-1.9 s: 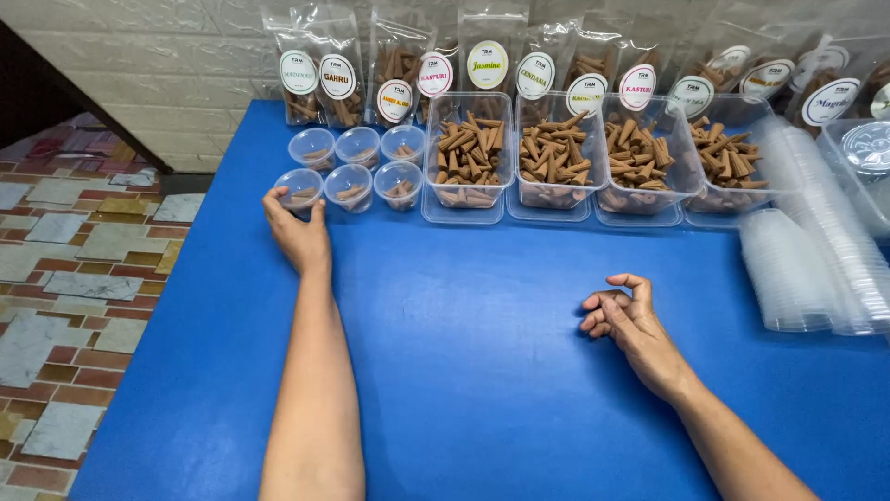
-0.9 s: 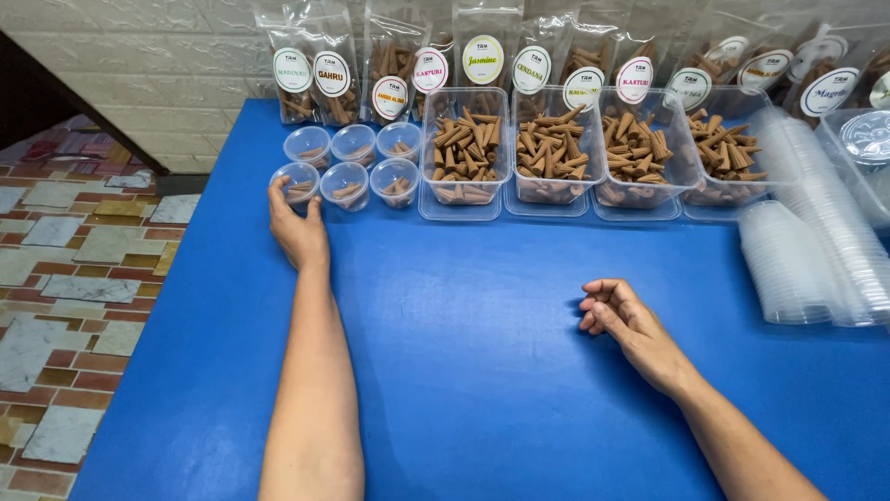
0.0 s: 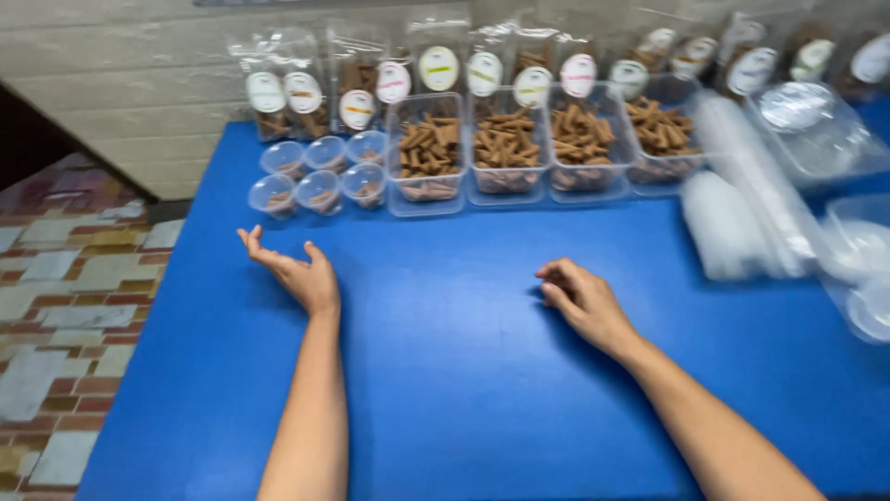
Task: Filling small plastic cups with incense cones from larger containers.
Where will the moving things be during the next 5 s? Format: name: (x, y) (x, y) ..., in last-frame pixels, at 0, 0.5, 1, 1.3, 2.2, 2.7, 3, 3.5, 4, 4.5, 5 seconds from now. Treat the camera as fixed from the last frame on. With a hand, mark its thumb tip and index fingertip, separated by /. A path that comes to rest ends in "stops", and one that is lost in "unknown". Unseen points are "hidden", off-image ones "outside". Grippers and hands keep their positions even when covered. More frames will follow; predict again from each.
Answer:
small clear plastic cup: hidden hidden hidden hidden (750, 277) (524, 282) (472, 255) (403, 223) (403, 218) (407, 216) (418, 218)
pinch of brown incense cones: hidden hidden hidden hidden hidden hidden hidden hidden hidden (405, 185) (422, 218)
left hand: (309, 246)/(255, 228) (477, 286)/(491, 266) (454, 271)/(459, 249) (453, 271)/(456, 249) (455, 279)/(457, 250) (525, 317)/(519, 253) (487, 274)/(453, 219) (430, 231)/(367, 208) (430, 227)/(369, 202) (434, 229)/(375, 197) (450, 234)/(402, 196)
right hand: (544, 287)/(540, 276) (588, 268)/(586, 264) (765, 280)/(779, 264) (754, 268)/(767, 259) (767, 258)/(779, 256) (532, 263)/(531, 256) (484, 231)/(480, 236) (425, 135)/(411, 133) (427, 151)/(421, 139) (415, 187)/(417, 185) (432, 225)/(429, 209)

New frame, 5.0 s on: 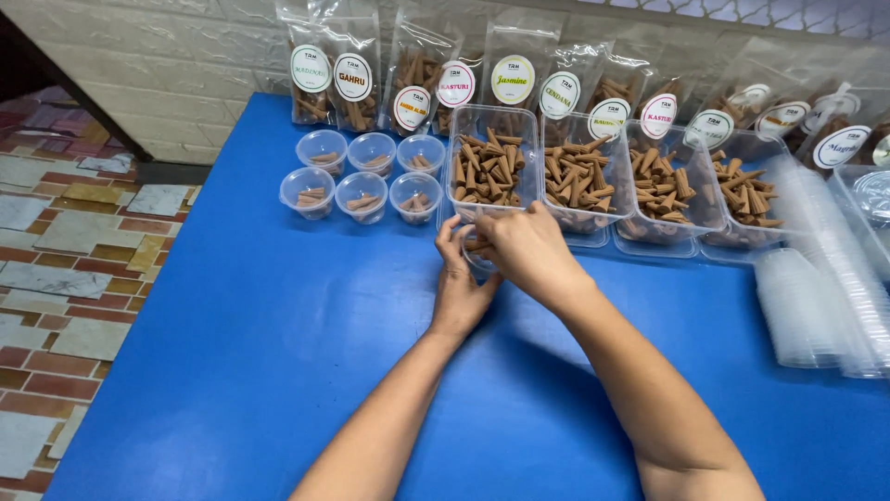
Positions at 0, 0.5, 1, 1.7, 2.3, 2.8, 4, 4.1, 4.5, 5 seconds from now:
left hand: (509, 270)/(463, 219) (504, 272)/(462, 220) (507, 270)/(462, 219) (505, 273)/(462, 220) (490, 261)/(434, 217) (495, 263)/(441, 217) stops
right hand: (486, 254)/(487, 237) (486, 262)/(484, 251) (489, 255)/(493, 243) (491, 260)/(490, 254) (493, 189)/(499, 194) (476, 195)/(489, 199) (490, 237)/(488, 227) (492, 240)/(487, 227) (491, 243)/(487, 235) (486, 244)/(481, 232)

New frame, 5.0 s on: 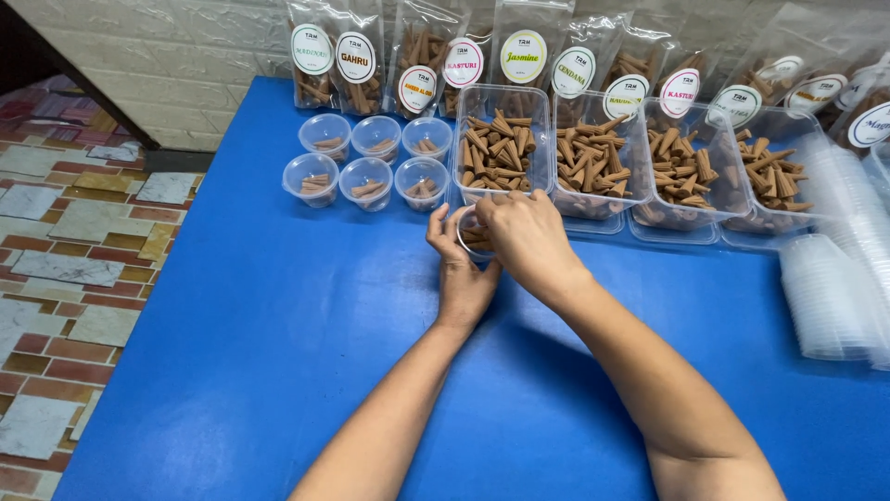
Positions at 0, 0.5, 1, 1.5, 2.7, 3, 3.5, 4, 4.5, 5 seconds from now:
brown incense cone: hidden hidden hidden hidden hidden hidden hidden hidden (506, 165) (480, 231)
right hand: (494, 232)/(488, 220) (502, 228)/(492, 227) (496, 223)/(483, 227) (491, 222)/(487, 225) (482, 180)/(504, 192) (481, 182)/(502, 195) (480, 181)/(503, 199) (478, 181)/(503, 198) (509, 169)/(509, 166) (487, 229)/(485, 222)

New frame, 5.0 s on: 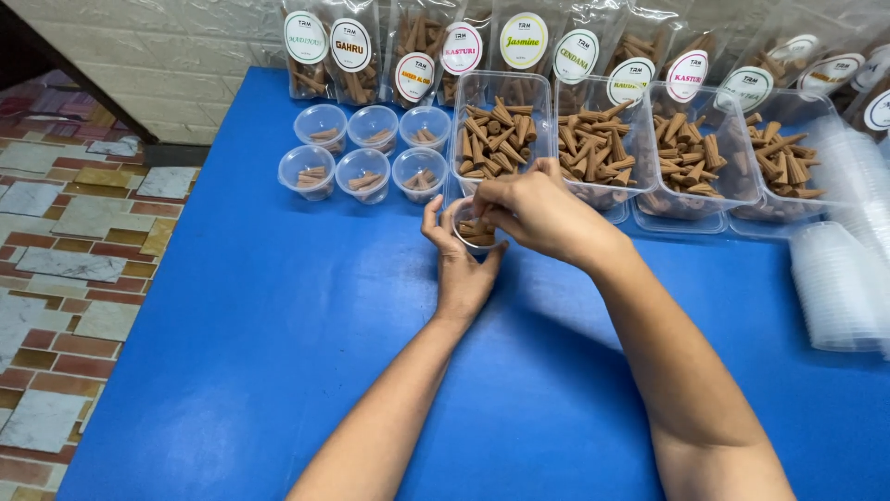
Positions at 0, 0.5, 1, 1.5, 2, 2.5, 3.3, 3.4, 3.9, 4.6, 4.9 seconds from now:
small clear plastic cup: (476, 227) (470, 226) (473, 226) (474, 227) (483, 227) (484, 226) (491, 228) (491, 229) (492, 230) stops
left hand: (506, 244)/(441, 199) (505, 244)/(441, 199) (504, 246)/(444, 200) (505, 246)/(446, 198) (507, 247)/(448, 198) (509, 248)/(446, 197) (513, 251)/(452, 197) (513, 251)/(452, 197) (514, 252)/(452, 197) (521, 255)/(454, 199) (523, 255)/(453, 198)
right hand: (487, 220)/(485, 214) (481, 234)/(481, 230) (489, 241)/(491, 238) (491, 242)/(490, 239) (510, 166)/(513, 167) (484, 168)/(503, 175) (483, 162)/(506, 182) (484, 162)/(506, 181) (488, 159)/(507, 180) (491, 157)/(506, 180) (495, 149)/(506, 177)

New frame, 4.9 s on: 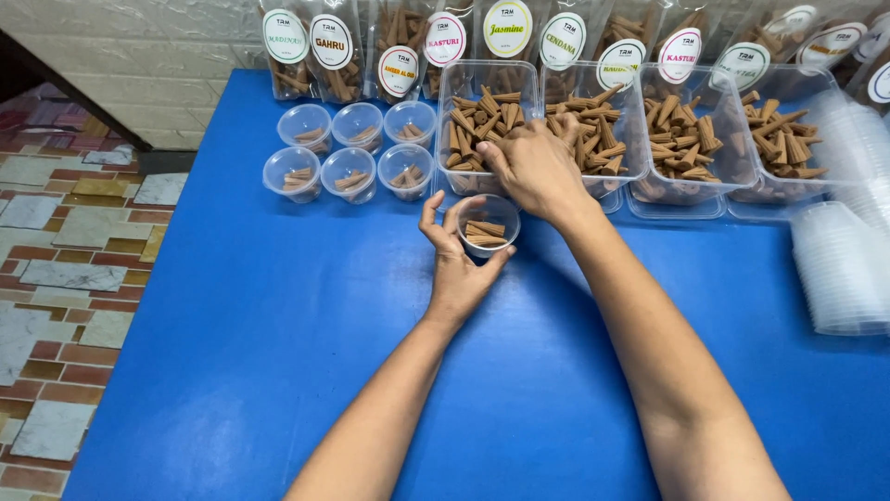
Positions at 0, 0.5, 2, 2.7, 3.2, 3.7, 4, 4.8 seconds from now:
small clear plastic cup: (488, 225) (485, 226) (480, 223) (487, 231) (553, 291) (591, 327) stops
brown incense cone: hidden hidden (494, 92) (480, 133) (552, 285) (591, 317) hidden hidden
left hand: (515, 250)/(441, 194) (510, 249)/(442, 195) (503, 242)/(441, 192) (514, 248)/(452, 197) (576, 327)/(544, 242) (598, 364)/(575, 273) (601, 365)/(582, 280) (603, 368)/(588, 287)
right hand: (481, 142)/(495, 170) (476, 148)/(483, 158) (530, 116)/(493, 91) (486, 128)/(485, 125) (556, 290)/(557, 286) (636, 322)/(623, 319) (608, 331)/(602, 324) (630, 327)/(632, 332)

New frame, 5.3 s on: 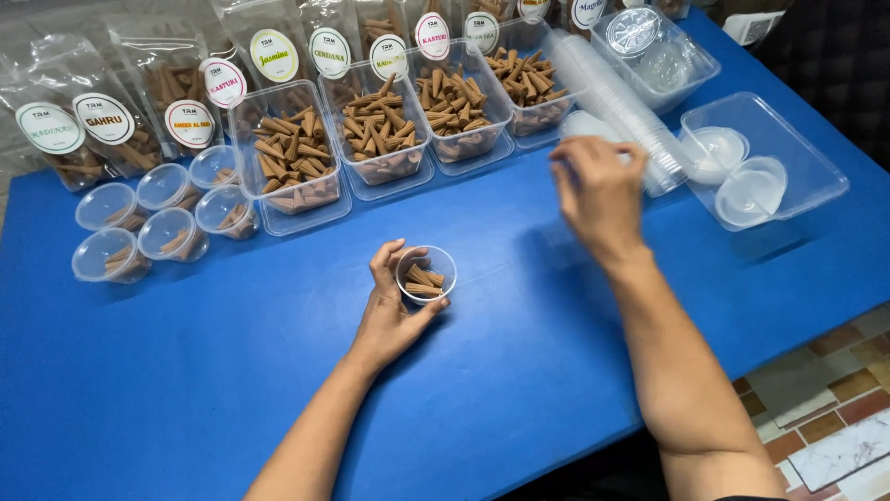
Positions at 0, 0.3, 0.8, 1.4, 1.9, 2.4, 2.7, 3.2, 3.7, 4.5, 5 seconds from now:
small clear plastic cup: (426, 276) (426, 273) (427, 275) (425, 274) (424, 272) (414, 277) (414, 277) (401, 279) (398, 271) (411, 263) (418, 276)
round clear plastic lid: hidden hidden (753, 189) (771, 152) (494, 192) (412, 266) (407, 265) (402, 261) (397, 258) (409, 253) (416, 266)
left hand: (448, 303)/(402, 245) (445, 302)/(404, 243) (446, 302)/(403, 244) (444, 301)/(401, 242) (448, 305)/(387, 238) (445, 304)/(392, 235) (442, 302)/(405, 249) (443, 299)/(411, 252) (383, 259)/(405, 245) (395, 265)/(389, 253) (398, 276)/(396, 260)
right hand: (557, 165)/(552, 157) (733, 132)/(723, 123) (773, 175)/(760, 157) (804, 149)/(796, 142) (508, 172)/(509, 158) (413, 292)/(410, 274) (419, 333)/(399, 277) (412, 300)/(389, 272) (406, 288)/(389, 268) (416, 282)/(415, 252) (424, 273)/(406, 245)

